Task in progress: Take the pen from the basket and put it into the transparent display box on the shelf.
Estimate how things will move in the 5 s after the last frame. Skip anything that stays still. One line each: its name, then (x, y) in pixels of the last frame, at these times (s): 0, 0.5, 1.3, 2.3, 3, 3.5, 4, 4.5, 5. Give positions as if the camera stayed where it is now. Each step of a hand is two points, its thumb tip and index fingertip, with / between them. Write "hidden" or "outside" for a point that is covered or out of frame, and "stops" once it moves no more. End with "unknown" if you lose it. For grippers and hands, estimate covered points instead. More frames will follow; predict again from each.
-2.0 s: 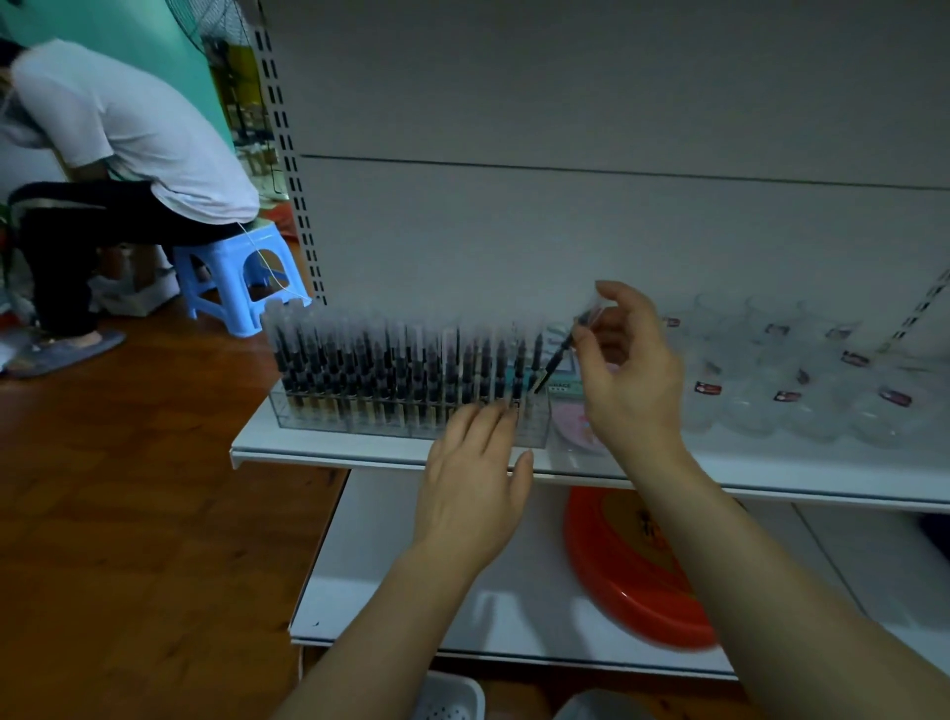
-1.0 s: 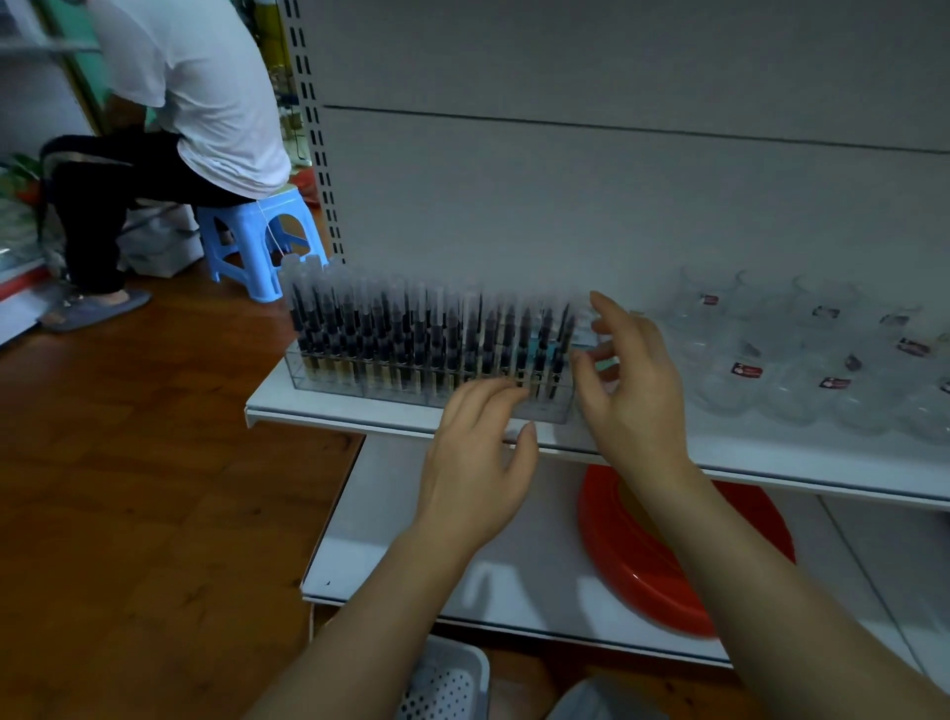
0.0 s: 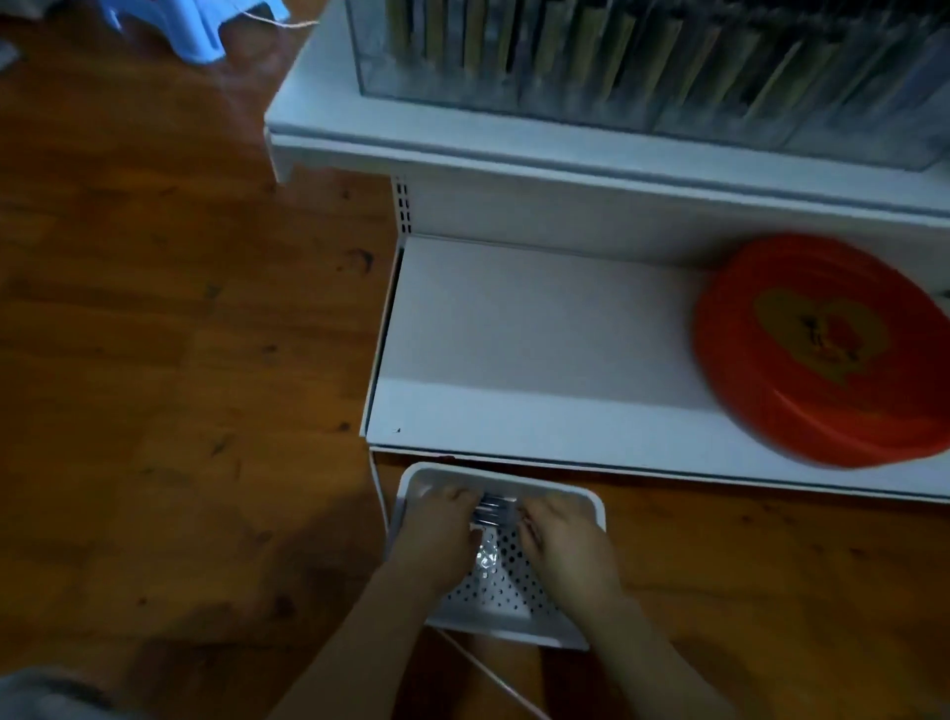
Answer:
black pen with clear cap: hidden (489, 510) (603, 427) outside outside outside outside hidden hidden
left hand: (483, 519)/(484, 490) (459, 529)/(468, 485) (599, 460)/(594, 458) (855, 102)/(861, 10) (822, 82)/outside (820, 90)/outside (844, 87)/outside (820, 119)/(824, 74) (511, 463)/(514, 432)
right hand: (523, 525)/(515, 517) (522, 538)/(509, 521) (648, 386)/(653, 362) unknown

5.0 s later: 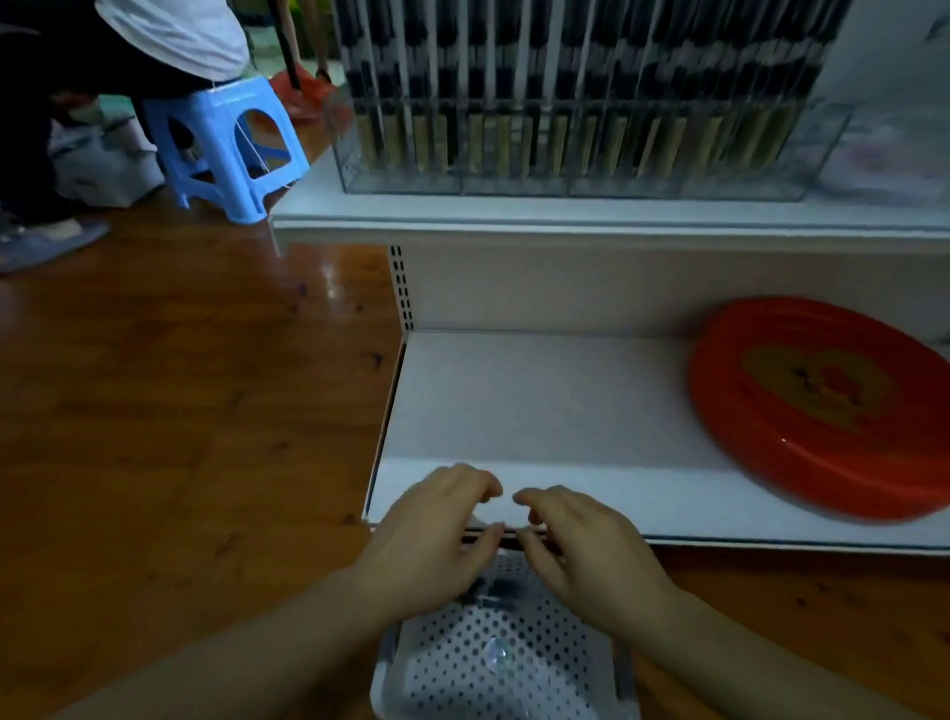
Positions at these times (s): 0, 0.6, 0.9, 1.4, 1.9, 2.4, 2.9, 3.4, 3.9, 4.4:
black pen with clear cap: hidden hidden (491, 605) (545, 540) (610, 443) (718, 332) outside outside (799, 16) hidden
left hand: (504, 518)/(506, 488) (468, 608)/(479, 577) (473, 596)/(485, 571) (528, 548)/(530, 539) (577, 469)/(583, 462) (662, 390)/(660, 386) (734, 206)/(726, 147) (728, 176)/(702, 81) (724, 186)/(707, 94) (649, 254)/(648, 215)
right hand: (517, 532)/(508, 497) (527, 609)/(511, 598) (517, 617)/(515, 607) (587, 532)/(577, 516) (671, 420)/(651, 404) (777, 277)/(825, 232) outside outside outside (730, 229)/(744, 161)

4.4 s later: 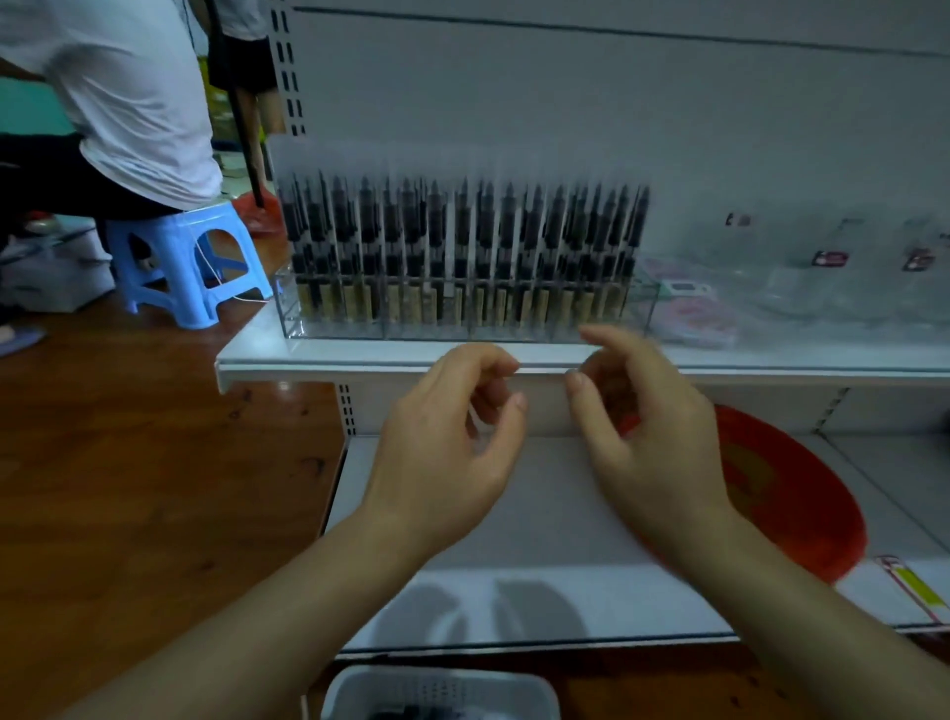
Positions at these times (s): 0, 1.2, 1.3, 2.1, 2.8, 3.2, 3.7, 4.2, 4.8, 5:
black pen with clear cap: hidden hidden hidden outside outside (505, 609) (581, 499) (698, 260) (636, 224) (633, 221)
left hand: (520, 395)/(516, 367) outside/(422, 692) outside/(421, 696) outside outside (492, 635)/(498, 640) (555, 526)/(579, 529) (580, 373)/(587, 341) (563, 338)/(544, 276) (556, 340)/(545, 280)
right hand: (576, 376)/(581, 328) outside/(461, 716) outside outside (469, 681)/(461, 690) (539, 543)/(531, 538) (592, 463)/(604, 414) (745, 215)/(789, 159) (649, 176)/(664, 119) (643, 184)/(654, 123)

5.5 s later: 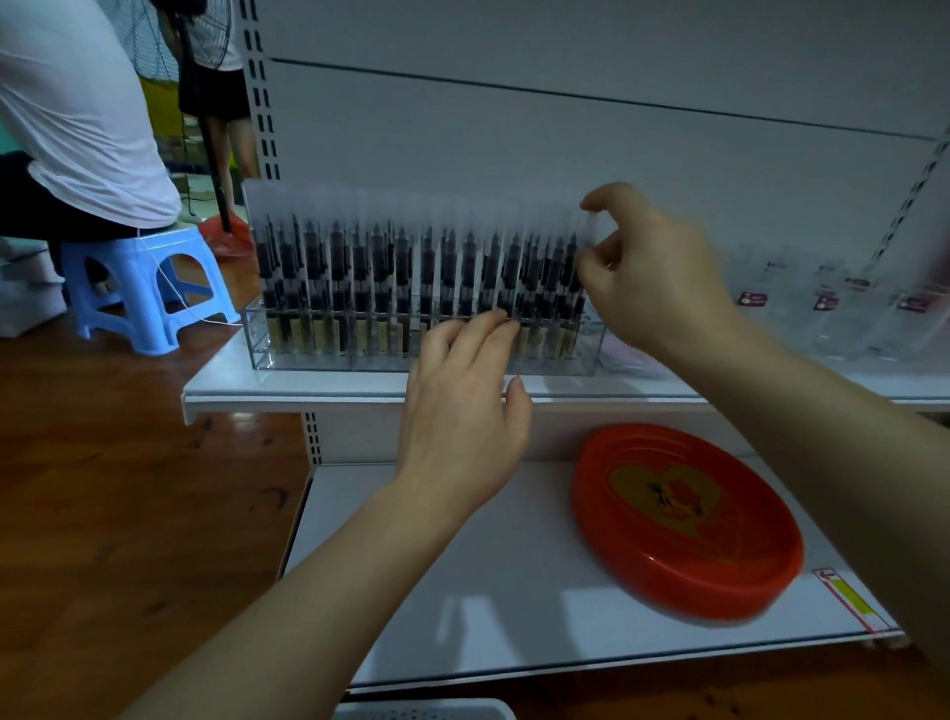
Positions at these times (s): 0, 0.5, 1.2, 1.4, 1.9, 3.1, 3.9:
black pen with clear cap: outside outside outside outside outside (552, 482) (599, 271)
left hand: (515, 377)/(506, 322) (496, 413)/(500, 389) (424, 704)/(424, 703) outside/(409, 718) outside (522, 530)/(523, 532) (525, 389)/(510, 335)
right hand: (590, 246)/(584, 198) (573, 353)/(586, 296) outside/(430, 684) outside outside (564, 465)/(591, 414) (609, 242)/(625, 185)

